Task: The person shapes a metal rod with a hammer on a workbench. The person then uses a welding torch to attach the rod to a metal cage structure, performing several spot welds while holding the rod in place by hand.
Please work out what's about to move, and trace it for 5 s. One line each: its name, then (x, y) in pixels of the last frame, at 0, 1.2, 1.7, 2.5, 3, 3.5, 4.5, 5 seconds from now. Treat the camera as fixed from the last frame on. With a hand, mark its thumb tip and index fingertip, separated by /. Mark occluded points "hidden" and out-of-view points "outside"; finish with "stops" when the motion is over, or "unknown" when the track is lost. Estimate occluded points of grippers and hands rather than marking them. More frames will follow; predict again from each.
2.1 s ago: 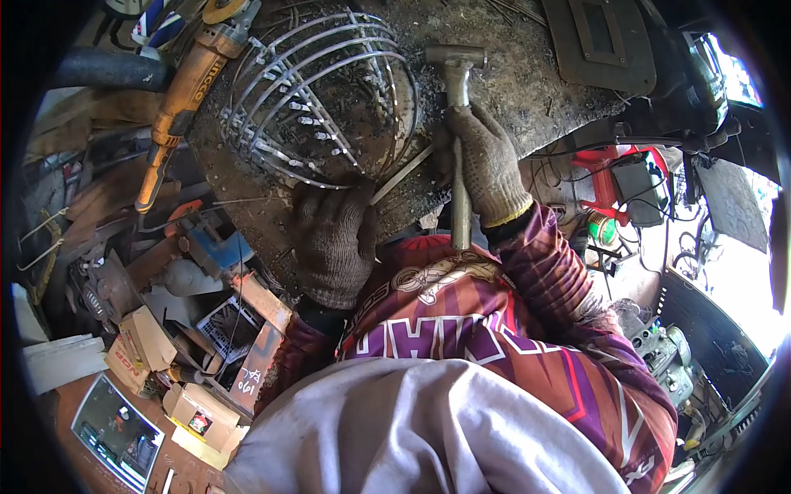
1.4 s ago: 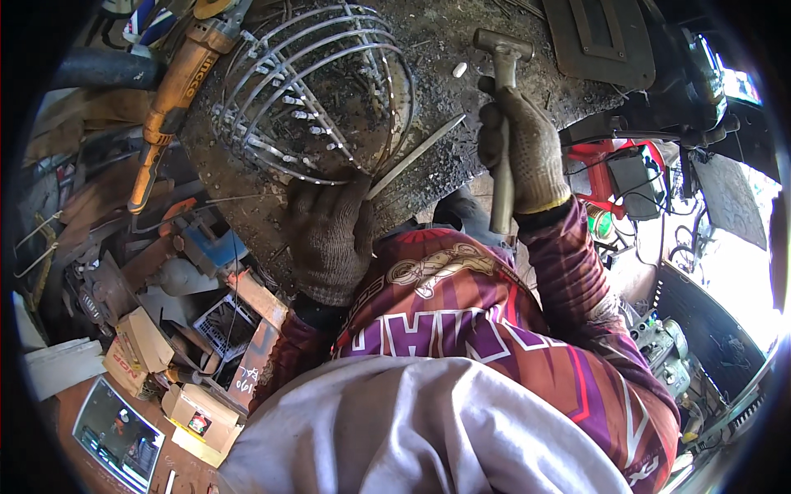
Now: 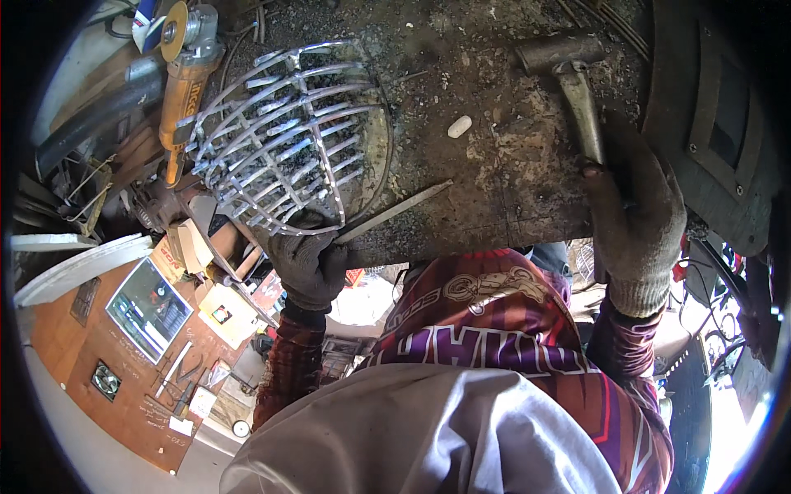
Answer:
metal hammer: (583, 121) (592, 137) stops
domed metal wire cage: (290, 136) (299, 131) (293, 135) (290, 139) (290, 133) (285, 135) (303, 129) (305, 125)
left hand: (339, 244)/(332, 228) (339, 245)/(336, 227) (340, 245)/(334, 229) (342, 246)/(333, 229) (343, 244)/(338, 229) (341, 239)/(341, 222) (354, 239)/(345, 218) (351, 241)/(342, 221)
right hand: (594, 167)/(612, 114) (415, 248)/(393, 231) (384, 279)/(369, 244) (385, 285)/(370, 252) (383, 238)/(365, 185) (365, 201)/(355, 152) (541, 216)/(564, 193) (465, 225)/(458, 201)

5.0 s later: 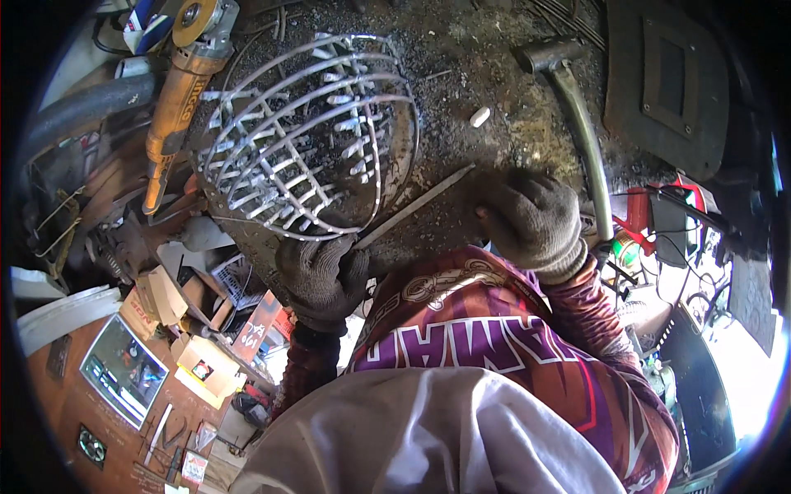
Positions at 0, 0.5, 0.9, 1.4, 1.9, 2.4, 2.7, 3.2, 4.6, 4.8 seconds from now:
metal hammer: (582, 123) (582, 123) (582, 123) (582, 123) (582, 123) (580, 120) (555, 146) (498, 172) (479, 154) (467, 137)
domed metal wire cage: (309, 133) (302, 155) (299, 166) (309, 162) (301, 158) (306, 155) (312, 152) (310, 146) stops
left hand: (362, 251)/(352, 231) (354, 256)/(351, 239) (343, 262)/(342, 245) (355, 257)/(350, 237) (346, 260)/(340, 245) (351, 261)/(344, 243) (353, 255)/(346, 237) stops
right hand: (483, 211)/(481, 185) (493, 234)/(487, 205) (494, 248)/(478, 209) (495, 241)/(481, 207) (553, 146)/(570, 92) (573, 119)/(565, 71) (557, 181)/(525, 121) (518, 192)/(502, 147) (498, 165)/(472, 124) (485, 150)/(457, 111)

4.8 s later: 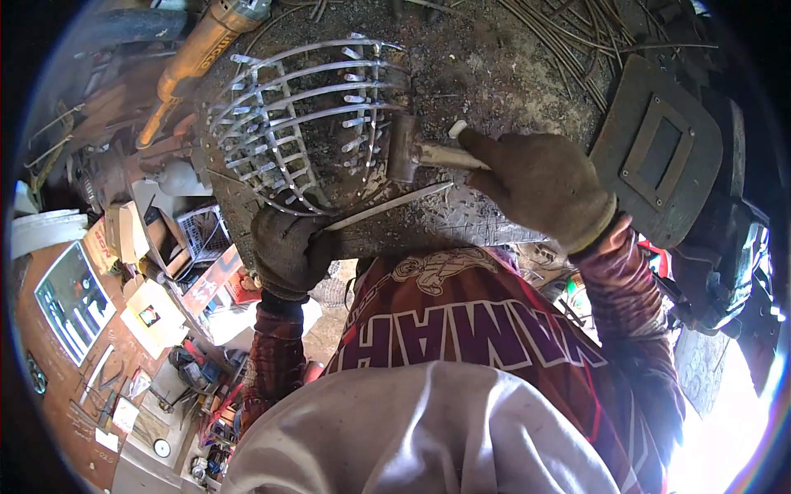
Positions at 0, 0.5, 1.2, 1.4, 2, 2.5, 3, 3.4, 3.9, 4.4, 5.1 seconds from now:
metal hammer: (460, 159) (520, 143) (542, 146) stops
domed metal wire cage: (309, 123) (303, 121) (294, 126) (291, 127) (302, 125) (311, 117) (317, 113) (317, 113) (318, 108) (318, 112) (314, 115)
left hand: (326, 232)/(325, 217) (323, 233)/(322, 216) (310, 233)/(312, 219) (309, 235)/(309, 219) (317, 234)/(315, 216) (327, 228)/(321, 214) (334, 223)/(328, 211) stops
right hand: (473, 175)/(458, 134) (517, 176)/(529, 130) (506, 206)/(518, 163) (456, 207)/(454, 158) (411, 198)/(426, 125) (377, 172)/(410, 107) (458, 209)/(463, 165) (590, 253)/(616, 231) (679, 321)/(678, 307) (677, 286)/(682, 275) (567, 242)/(609, 233)

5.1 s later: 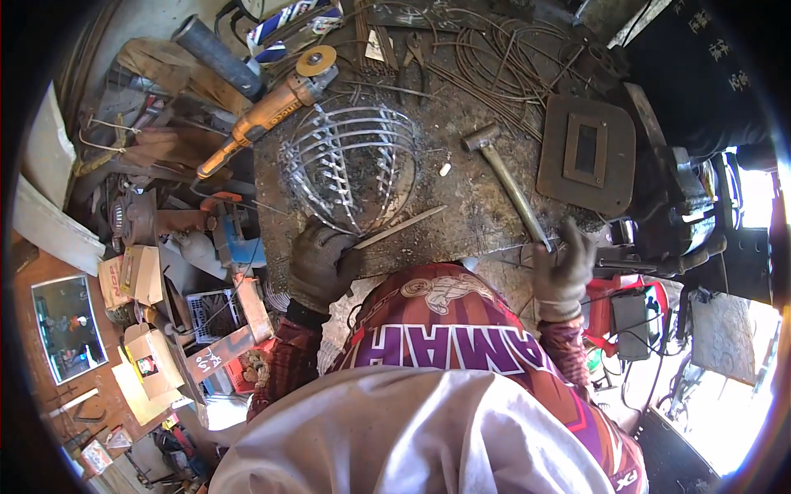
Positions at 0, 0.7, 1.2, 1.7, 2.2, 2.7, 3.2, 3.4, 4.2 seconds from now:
domed metal wire cage: (350, 165) (336, 178) (335, 183) (334, 168) (344, 161) (345, 169) (354, 165) (354, 166) (348, 169)
welding torch (electrode holder with rod): (670, 266) (670, 266) (670, 266) (670, 266) (670, 266) (702, 255) (717, 260) (662, 197) (514, 150)
left hand: (356, 251)/(354, 239) (349, 257)/(349, 248) (350, 259)/(349, 250) (338, 248)/(336, 248) (349, 246)/(344, 242) (356, 245)/(352, 238) (360, 242)/(356, 236) (358, 239)/(354, 234) (353, 249)/(352, 245)
right hand: (543, 244)/(569, 218) (521, 217)/(523, 192) (521, 220)/(520, 196) (585, 250)/(602, 242) (674, 261)/(665, 246) (689, 267)/(696, 260) (697, 282)/(693, 269) (638, 234)/(632, 223) (531, 202)/(541, 153)

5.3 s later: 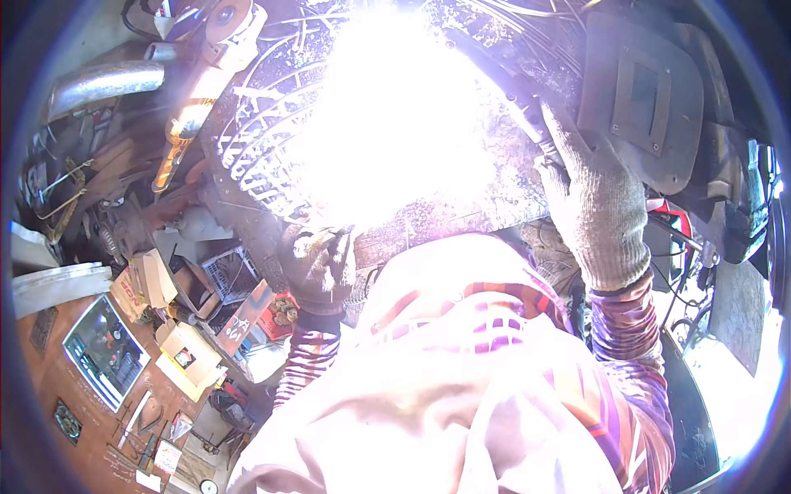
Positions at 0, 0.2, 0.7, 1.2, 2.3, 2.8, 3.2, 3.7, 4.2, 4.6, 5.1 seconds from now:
welding torch (electrode holder with rod): (517, 96) (518, 102) (541, 96) (521, 101) (518, 102) (517, 101) (521, 98) (523, 102) (518, 104) (522, 103) (527, 101)
left hand: (339, 245)/(335, 236) (340, 239)/(335, 221) (347, 235)/(341, 227) (344, 234)/(343, 232) (345, 234)/(342, 232) (345, 234)/(343, 231) (347, 234)/(342, 232) (348, 234)/(343, 231) stops
right hand: (548, 164)/(545, 102) (544, 164)/(545, 98) (564, 165)/(573, 97) (551, 168)/(547, 106) (553, 166)/(546, 104) (549, 161)/(546, 98) (555, 162)/(552, 98) (552, 165)/(550, 103) (549, 165)/(544, 106) (552, 164)/(553, 100) (551, 164)/(556, 102)

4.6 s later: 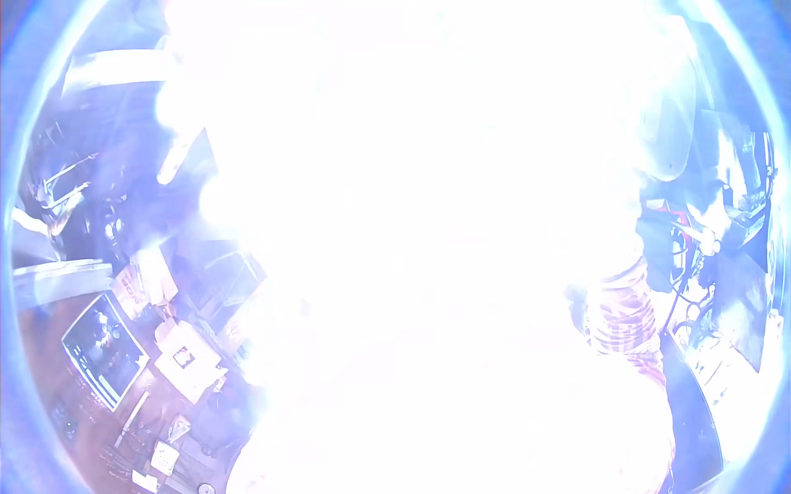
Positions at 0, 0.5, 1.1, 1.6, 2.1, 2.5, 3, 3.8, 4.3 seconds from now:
welding torch (electrode holder with rod): (518, 88) (522, 86) (516, 90) (533, 78) (571, 94) (537, 100) (511, 106) stops
left hand: (350, 223)/(348, 211) (349, 223)/(343, 214) (350, 223)/(346, 215) (352, 224)/(346, 216) (349, 223)/(345, 219) (347, 221)/(344, 218) (344, 224)/(343, 220) (335, 223)/(330, 208) (347, 224)/(344, 218)
right hand: (549, 150)/(548, 87) (549, 149)/(551, 89) (546, 157)/(539, 96) (555, 145)/(559, 86) (582, 166)/(580, 129) (554, 170)/(566, 98) (533, 175)/(541, 101) (525, 175)/(530, 110) (533, 178)/(542, 108)

